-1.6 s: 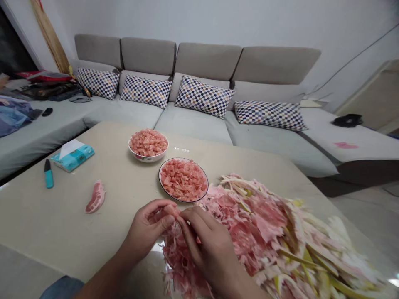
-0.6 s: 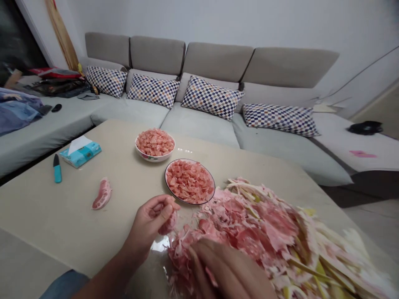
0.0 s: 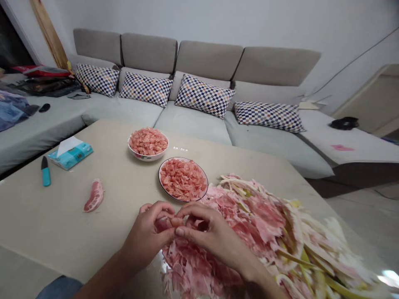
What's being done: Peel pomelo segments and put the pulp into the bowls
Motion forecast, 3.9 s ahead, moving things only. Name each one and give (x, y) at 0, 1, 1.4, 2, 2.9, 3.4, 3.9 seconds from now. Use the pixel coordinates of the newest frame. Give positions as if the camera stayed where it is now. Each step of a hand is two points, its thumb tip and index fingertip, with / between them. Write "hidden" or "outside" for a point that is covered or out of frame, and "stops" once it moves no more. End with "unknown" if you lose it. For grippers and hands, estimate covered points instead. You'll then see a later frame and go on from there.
pink pomelo segment: (168, 223) (165, 218) (162, 216) (163, 219) (170, 216) (170, 218) (170, 220)
left hand: (180, 230)/(175, 215) (173, 220)/(172, 214) (175, 213)/(170, 208) (170, 206)/(169, 203) (170, 209)/(168, 203) (172, 216)/(173, 208) (170, 217)/(173, 212)
right hand: (175, 228)/(176, 222) (185, 207)/(181, 209) (191, 197)/(185, 193) (193, 172)/(188, 165) (173, 214)/(170, 205) (176, 220)/(172, 204) (178, 224)/(173, 211)

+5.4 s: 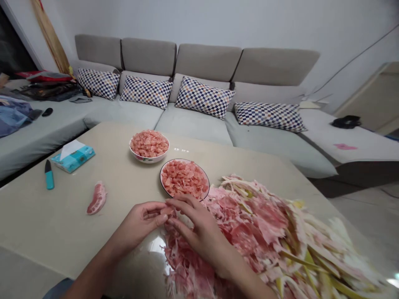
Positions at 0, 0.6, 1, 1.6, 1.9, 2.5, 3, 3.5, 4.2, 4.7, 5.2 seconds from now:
left hand: (170, 215)/(175, 207) (172, 219)/(173, 216) (170, 216)/(170, 215) (169, 208)/(167, 208) (170, 212)/(167, 203) (169, 210)/(169, 208) (167, 217)/(173, 211) (169, 218)/(174, 213) (164, 204)/(163, 200) (161, 202)/(161, 200) (166, 206)/(163, 205)
right hand: (173, 218)/(166, 202) (171, 219)/(171, 216) (174, 214)/(170, 217) (173, 211)/(171, 211) (172, 214)/(167, 209) (174, 214)/(169, 207) (175, 213)/(171, 203) (175, 215)/(170, 213) (178, 204)/(172, 203) (182, 196)/(175, 190) (189, 174)/(183, 171)

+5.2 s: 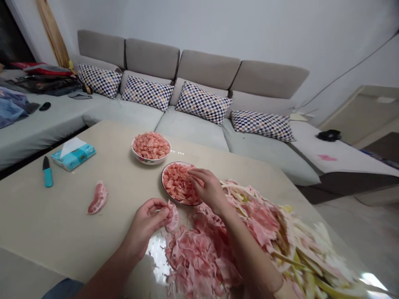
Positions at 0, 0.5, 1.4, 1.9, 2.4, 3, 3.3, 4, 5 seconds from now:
left hand: (171, 208)/(167, 207) (174, 215)/(174, 216) (181, 222)/(180, 214) (183, 224)/(182, 219) (183, 220)/(183, 218) (179, 212)/(180, 211) (175, 211)/(178, 210) (185, 222)/(180, 223) (183, 222)/(180, 224)
right hand: (192, 177)/(186, 174) (183, 218)/(179, 212) (183, 224)/(183, 216) (187, 224)/(182, 225) (185, 222)/(184, 225) (188, 219)/(185, 225) (185, 218)/(183, 223) (182, 222)/(179, 223) (210, 206)/(206, 206)

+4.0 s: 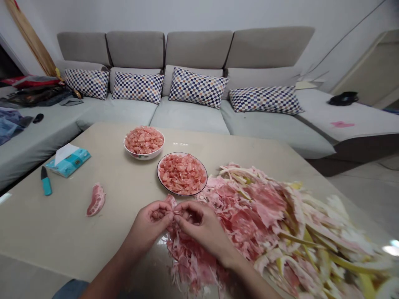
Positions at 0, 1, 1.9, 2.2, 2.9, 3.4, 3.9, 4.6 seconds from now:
pink pomelo segment: (170, 208) (170, 209) (173, 210) (173, 210) (172, 209) (173, 210) (173, 220) (160, 226)
left hand: (177, 214)/(174, 215) (175, 214)/(173, 216) (163, 150)/(175, 155) (161, 149)/(168, 148) (169, 208)/(167, 202) (164, 210)/(160, 201) (170, 217)/(174, 211) (162, 208)/(164, 206)
right hand: (175, 214)/(174, 215) (204, 194)/(201, 194) (203, 194)/(196, 193) (201, 195)/(198, 198) (178, 213)/(179, 214) (178, 215)/(177, 203) (171, 223)/(174, 212) (172, 228)/(166, 230)

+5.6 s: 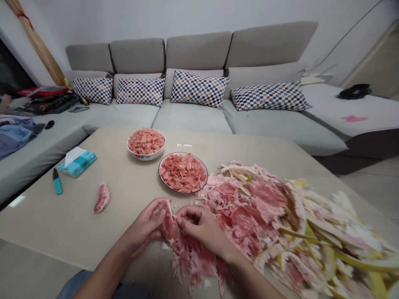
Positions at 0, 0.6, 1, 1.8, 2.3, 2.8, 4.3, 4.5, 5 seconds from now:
pink pomelo segment: (168, 221) (165, 224) (162, 217) (162, 215) (162, 214) (161, 213) (154, 207) stops
left hand: (167, 209)/(172, 203) (170, 216)/(169, 211) (163, 212)/(165, 199) (171, 215)/(164, 201) (169, 214)/(162, 199) (165, 212)/(161, 199) (158, 205)/(154, 198) (157, 205)/(153, 196) (155, 204)/(155, 193)
right hand: (176, 220)/(175, 226) (174, 224)/(174, 227) (173, 214)/(176, 218) (179, 206)/(184, 213) (181, 206)/(186, 212) (181, 203)/(186, 210) (173, 213)/(170, 208) stops

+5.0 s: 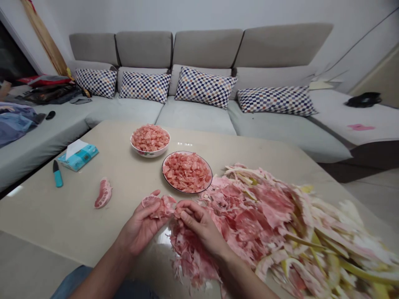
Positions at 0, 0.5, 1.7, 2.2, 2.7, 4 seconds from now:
pink pomelo segment: (160, 207) (159, 209) (153, 215) (157, 208) hidden hidden
small chunk of pink pomelo pulp: hidden hidden (196, 201) (184, 206) (175, 213) (181, 208)
left hand: (159, 203)/(158, 191) (161, 207)/(160, 189) (161, 209)/(158, 200) (156, 211)/(160, 202) (175, 218)/(174, 209) (175, 214)/(174, 206)
right hand: (180, 213)/(177, 209) (181, 216)/(175, 214) (198, 200)/(194, 198) (185, 207)/(181, 200) (176, 216)/(174, 212) (187, 204)/(181, 202)

